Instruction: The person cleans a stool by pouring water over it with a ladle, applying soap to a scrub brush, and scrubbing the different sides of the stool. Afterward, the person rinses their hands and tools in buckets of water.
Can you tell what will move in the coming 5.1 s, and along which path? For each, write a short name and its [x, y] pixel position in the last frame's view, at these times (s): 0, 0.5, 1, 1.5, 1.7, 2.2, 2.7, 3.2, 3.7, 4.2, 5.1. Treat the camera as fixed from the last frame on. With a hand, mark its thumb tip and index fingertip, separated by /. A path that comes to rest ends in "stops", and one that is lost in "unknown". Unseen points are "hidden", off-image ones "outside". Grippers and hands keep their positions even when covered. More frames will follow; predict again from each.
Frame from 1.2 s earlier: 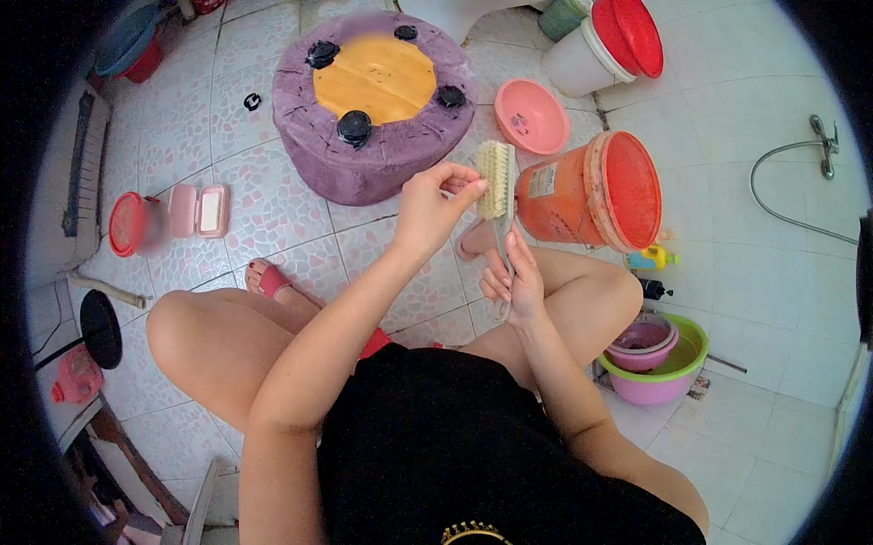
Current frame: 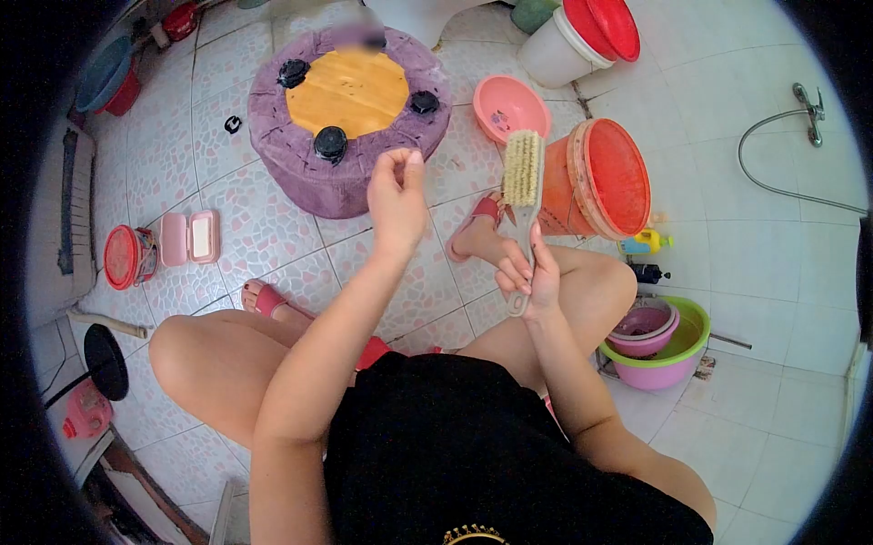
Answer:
scrub brush with pale bristles and gray handle: [524, 200] [523, 202] [525, 202] [506, 210] [503, 210] [507, 208] [508, 209] [522, 201] [491, 200] [486, 199] [475, 202]
left hand: [417, 155]/[415, 159] [431, 119]/[445, 125] [426, 133]/[421, 131] [485, 191]/[477, 186] [481, 186]/[477, 187] [461, 163]/[466, 165] [447, 145]/[456, 146] [341, 100]/[354, 96] [488, 214]/[462, 185] [456, 185]/[443, 181] [462, 189]/[456, 186]
right hand: [539, 226]/[519, 217] [539, 226]/[519, 203] [540, 225]/[521, 203] [524, 235]/[501, 217] [520, 235]/[498, 219] [525, 233]/[501, 214] [526, 231]/[504, 212] [538, 225]/[515, 214] [506, 226]/[489, 205] [505, 227]/[484, 207] [493, 228]/[472, 207]

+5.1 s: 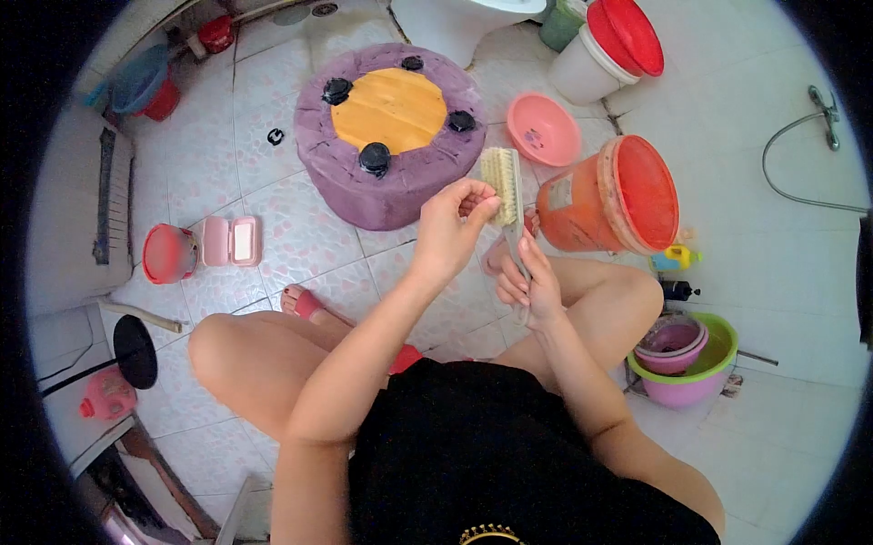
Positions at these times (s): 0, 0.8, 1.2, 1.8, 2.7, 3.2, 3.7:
scrub brush with pale bristles and gray handle: [509, 215] [426, 99] [457, 97] [424, 115] stops
red plastic water ladle: hidden hidden hidden [658, 211] [628, 210] [638, 199] [630, 192]
left hand: [496, 202]/[491, 199] [292, 126]/[299, 125] [268, 128]/[277, 125] [520, 112]/[520, 115] [649, 166]/[650, 170] [649, 165]/[649, 167] [645, 157]/[645, 161]
right hand: [525, 238]/[506, 219] [448, 112]/[434, 106] [471, 116]/[472, 96] [590, 130]/[590, 109] [600, 190]/[598, 185] [644, 201]/[646, 206] [623, 211]/[619, 217]

